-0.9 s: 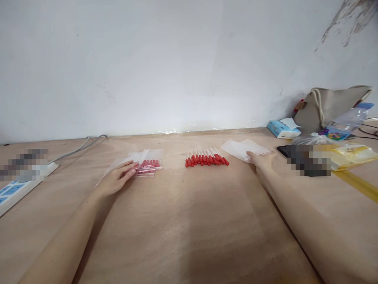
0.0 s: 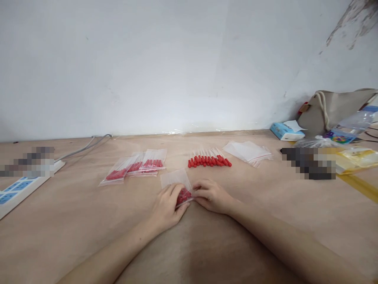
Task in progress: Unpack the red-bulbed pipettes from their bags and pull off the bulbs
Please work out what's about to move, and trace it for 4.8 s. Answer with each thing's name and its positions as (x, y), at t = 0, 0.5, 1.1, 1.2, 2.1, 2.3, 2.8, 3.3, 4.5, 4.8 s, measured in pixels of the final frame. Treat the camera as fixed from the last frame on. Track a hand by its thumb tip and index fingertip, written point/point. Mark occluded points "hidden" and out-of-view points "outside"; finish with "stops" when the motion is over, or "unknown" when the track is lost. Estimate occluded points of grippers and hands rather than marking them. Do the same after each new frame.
clear zip pipette bag: (177, 188) (177, 190) (183, 193) (183, 193) (180, 202) (179, 202) (180, 206) (181, 206) (195, 185) (194, 185)
left hand: (187, 202)/(188, 192) (191, 216)/(197, 204) (189, 201)/(187, 184) (188, 194)/(189, 182) (188, 183)/(192, 185) (188, 183)/(192, 185) (191, 186)/(194, 188) (186, 183)/(188, 187) (185, 187)/(184, 187) (182, 184)/(183, 185)
right hand: (196, 198)/(190, 196) (202, 182)/(196, 181) (197, 191)/(199, 199) (197, 190)/(200, 198) (196, 183)/(199, 189) (194, 184)/(197, 190) (195, 185)/(198, 194) (198, 182)/(199, 187) (205, 187)/(203, 182) (205, 187)/(203, 181)

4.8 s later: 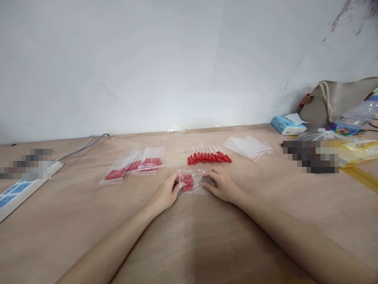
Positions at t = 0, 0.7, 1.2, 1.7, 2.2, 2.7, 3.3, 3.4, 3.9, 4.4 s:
small bunch of red-bulbed pipettes: (190, 183) (128, 153) (182, 156) stops
left hand: (181, 182)/(182, 183) (134, 157)/(132, 154) (182, 163)/(185, 161) (174, 176)/(177, 174) (185, 194)/(184, 184) (185, 188)/(188, 175) (185, 187)/(188, 179) (184, 187)/(188, 183) (182, 188)/(185, 180) (181, 185)/(188, 179)

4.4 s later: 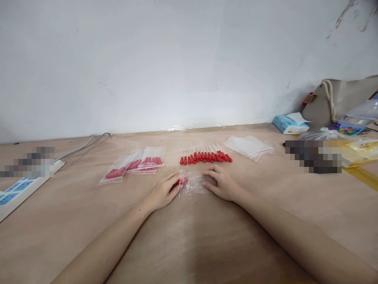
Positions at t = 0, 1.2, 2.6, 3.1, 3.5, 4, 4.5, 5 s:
clear zip pipette bag: (194, 183) (192, 182) (228, 138) (240, 145) (241, 146) (241, 146) hidden hidden
clear zip pipette bag: (153, 157) (153, 157) (153, 157) (156, 158) (175, 185) (202, 182) (203, 188) (205, 198)
small bunch of red-bulbed pipettes: (184, 182) (153, 147) (185, 156) (185, 156) hidden hidden hidden hidden
left hand: (181, 184)/(188, 179) (152, 151)/(155, 145) (160, 168)/(161, 159) (159, 166)/(162, 166) (180, 182)/(180, 186) (190, 181)/(186, 177) (194, 188)/(193, 181) (191, 189)/(192, 185)
right hand: (205, 184)/(203, 175) (205, 184)/(202, 175) (238, 148)/(239, 149) (232, 155)/(233, 150) (206, 204)/(197, 181) (213, 170)/(214, 168) (193, 184)/(184, 184) (191, 185)/(190, 186)

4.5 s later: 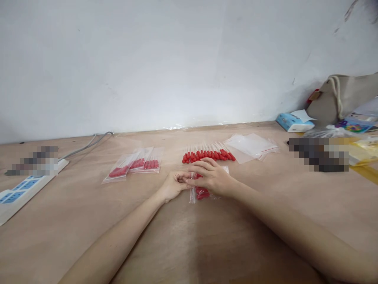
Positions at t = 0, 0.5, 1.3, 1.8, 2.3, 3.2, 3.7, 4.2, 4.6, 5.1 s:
clear zip pipette bag: (207, 186) (209, 197) (204, 191) (202, 184) stops
small bunch of red-bulbed pipettes: hidden hidden hidden hidden (199, 181) (190, 177) (164, 152) (179, 158) stops
left hand: (197, 186)/(196, 179) (194, 188)/(195, 183) (187, 179)/(192, 177) (189, 182)/(194, 177) (196, 186)/(198, 178) (187, 178)/(186, 175) (166, 156)/(164, 155) (183, 163)/(182, 158) (178, 165)/(174, 160) (192, 196)/(198, 179)
right hand: (196, 182)/(188, 182) (194, 183)/(193, 184) (207, 182)/(205, 177) (213, 183)/(212, 181) stops

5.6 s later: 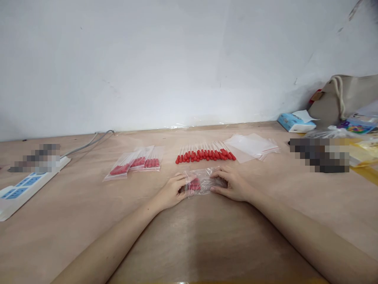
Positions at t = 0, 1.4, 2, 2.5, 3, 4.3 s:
small bunch of red-bulbed pipettes: (196, 185) (181, 185) (142, 156) (175, 150) (174, 155) (175, 156)
left hand: (194, 192)/(199, 178) (178, 187)/(185, 181) (148, 162)/(149, 155) (175, 152)/(180, 148) (175, 155)/(176, 152) (191, 192)/(197, 178)

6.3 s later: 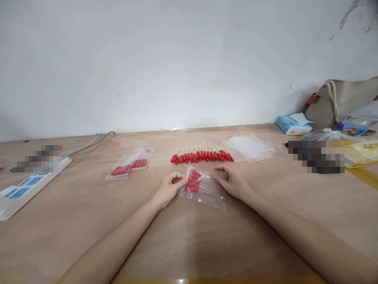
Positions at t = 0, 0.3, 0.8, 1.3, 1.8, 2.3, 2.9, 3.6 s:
zip bag of red-bulbed pipettes: (203, 188) (207, 194) (207, 198) (211, 204) (211, 200) (210, 208) (207, 202) (202, 184)
left hand: (190, 179)/(186, 181) (192, 182)/(188, 183) (192, 182)/(189, 178) (192, 191)/(191, 172) (187, 190)/(194, 182) (188, 192)/(194, 192) (185, 193)/(187, 198) (190, 192)/(194, 185)
right hand: (215, 176)/(214, 170) (198, 182)/(190, 180) (189, 185)/(189, 185) (191, 192)/(189, 191) (197, 181)/(195, 182) (194, 185)/(194, 190) (199, 180)/(201, 177) (215, 188)/(213, 184)

